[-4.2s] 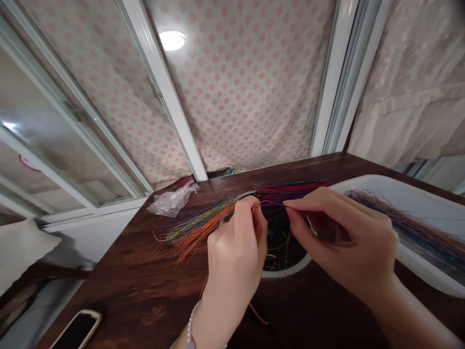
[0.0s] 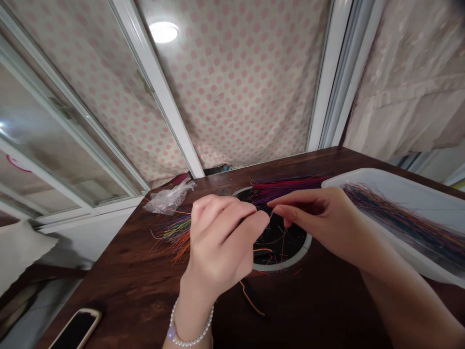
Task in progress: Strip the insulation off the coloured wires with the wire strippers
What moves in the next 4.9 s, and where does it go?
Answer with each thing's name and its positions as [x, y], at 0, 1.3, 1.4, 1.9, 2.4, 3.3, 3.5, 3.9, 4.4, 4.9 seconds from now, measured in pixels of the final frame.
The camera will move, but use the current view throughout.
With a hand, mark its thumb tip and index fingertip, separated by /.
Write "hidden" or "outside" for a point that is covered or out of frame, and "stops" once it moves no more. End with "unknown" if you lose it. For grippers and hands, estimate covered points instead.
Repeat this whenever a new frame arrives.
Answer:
small bunch of thin coloured wires: [271, 213] [271, 221] [272, 223] [271, 211] [279, 200] [285, 199] [273, 199] [273, 198] [272, 201] [288, 201]
left hand: [246, 217]/[267, 223] [248, 209]/[261, 221] [247, 208]/[260, 220] [252, 209]/[261, 222] [263, 207]/[271, 216] [266, 211]/[278, 217] [252, 204]/[260, 211] [252, 200]/[258, 213] [254, 206]/[263, 215] [276, 218]/[289, 223]
right hand: [271, 209]/[267, 213] [292, 233]/[286, 225] [289, 237]/[286, 228] [291, 211]/[287, 221] [294, 187]/[300, 187] [296, 184]/[308, 172] [292, 194]/[309, 179] [294, 206]/[311, 207] [288, 197]/[282, 195] [295, 196]/[300, 203]

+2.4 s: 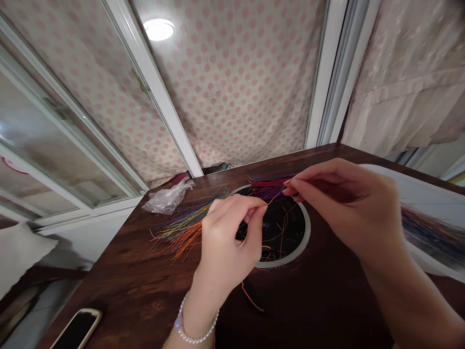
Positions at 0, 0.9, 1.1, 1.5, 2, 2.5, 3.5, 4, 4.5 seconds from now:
small bunch of thin coloured wires: [275, 197] [281, 196] [269, 197] [269, 195] [268, 198] [284, 198] [271, 204] [274, 204] [275, 206]
left hand: [259, 204]/[267, 213] [262, 208]/[274, 214] [248, 202]/[256, 208] [248, 197]/[254, 211] [250, 203]/[258, 212] [272, 215]/[284, 219] [262, 205]/[273, 214] [264, 207]/[274, 217] [270, 210]/[275, 222]
right hand: [290, 184]/[295, 184] [292, 181]/[303, 168] [288, 191]/[304, 175] [290, 203]/[305, 204] [284, 194]/[277, 192] [291, 193]/[295, 200] [277, 213]/[269, 196] [276, 210]/[273, 199] [275, 207]/[275, 205]

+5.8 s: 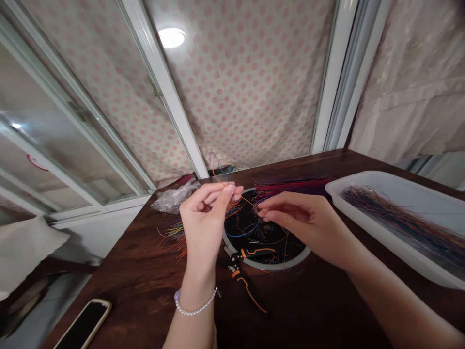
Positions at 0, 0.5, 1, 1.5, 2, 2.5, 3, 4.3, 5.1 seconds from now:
small bunch of thin coloured wires: [244, 199] [242, 202] [220, 199] [212, 206] [210, 211] [204, 217] [209, 213] [245, 207] [239, 207]
left hand: [234, 184]/[235, 186] [227, 186]/[227, 190] [190, 182]/[190, 189] [171, 183]/[173, 186] [171, 184]/[171, 188] [166, 182]/[166, 188] [188, 181]/[189, 185] [239, 188]/[240, 194] [227, 184]/[228, 190]
right hand: [263, 214]/[257, 212] [271, 215]/[263, 219] [277, 211]/[271, 213] [263, 226]/[260, 237] [255, 238]/[255, 252] [249, 256]/[246, 269] [254, 229]/[248, 230] [259, 215]/[256, 232] [251, 217]/[257, 231]

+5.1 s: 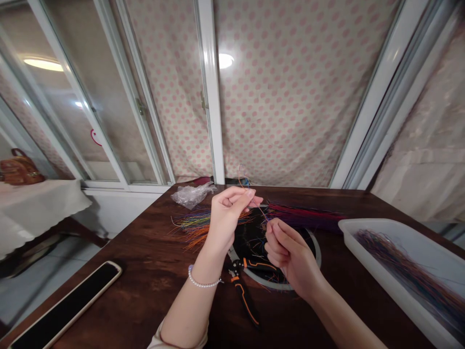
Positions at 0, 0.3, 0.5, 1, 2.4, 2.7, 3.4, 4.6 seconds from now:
black and orange wire strippers: [239, 270] [239, 270] [239, 270] [239, 270] [239, 270] [239, 270] [239, 270] [247, 258]
small bunch of thin coloured wires: [262, 211] [261, 214] [252, 214] [248, 213] [230, 213] [230, 210] [231, 204] [230, 197]
left hand: [256, 190]/[255, 195] [254, 189]/[252, 194] [249, 187]/[247, 191] [244, 184]/[239, 189] [231, 216]/[229, 213] unknown
right hand: [271, 222]/[271, 237] [278, 231]/[273, 243] [259, 229]/[261, 244] [253, 229]/[257, 242] unknown

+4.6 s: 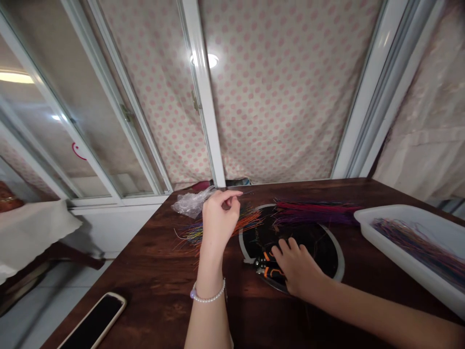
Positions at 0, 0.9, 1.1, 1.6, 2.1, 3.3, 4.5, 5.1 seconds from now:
black and orange wire strippers: [267, 266] [330, 195] [332, 192] [372, 180] [375, 183] [404, 184] [387, 188] [337, 227]
small bunch of thin coloured wires: [243, 202] [305, 227] [315, 228] [324, 228] [325, 229] [349, 235] [366, 240] [306, 249]
left hand: [234, 199]/[244, 195] [295, 227]/[305, 236] [304, 223]/[314, 230] [313, 219]/[322, 230] [317, 216]/[318, 219] [347, 232]/[357, 242] [382, 242]/[379, 256] [323, 222]/[308, 233]
right hand: [292, 271]/[275, 255] [313, 220]/[313, 217] [315, 220]/[314, 215] [357, 213]/[336, 210] [354, 222]/[338, 213] [355, 224]/[348, 210] [364, 234]/[337, 214] [355, 244]/[330, 208]

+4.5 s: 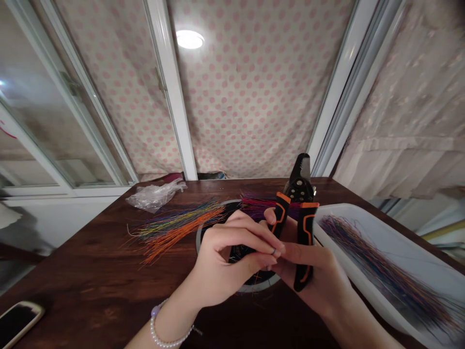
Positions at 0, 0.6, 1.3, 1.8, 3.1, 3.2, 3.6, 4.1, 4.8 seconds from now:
black and orange wire strippers: [298, 199] [264, 234] [270, 266] [271, 274] [275, 278] stops
small bunch of thin coloured wires: [276, 251] [213, 263] [225, 274] [220, 291] [225, 296] [225, 296] [228, 296] stops
left hand: [286, 255]/[281, 269] [233, 234]/[228, 242] [231, 290]/[199, 277] [230, 307]/[198, 290] [238, 292]/[202, 296] [238, 295]/[204, 294] [240, 285]/[208, 295] [239, 287]/[210, 297] [237, 293]/[212, 297]
right hand: [273, 245]/[266, 221] [284, 248]/[264, 213] [293, 255]/[270, 225] [300, 266]/[271, 232] [301, 262]/[271, 232] unknown

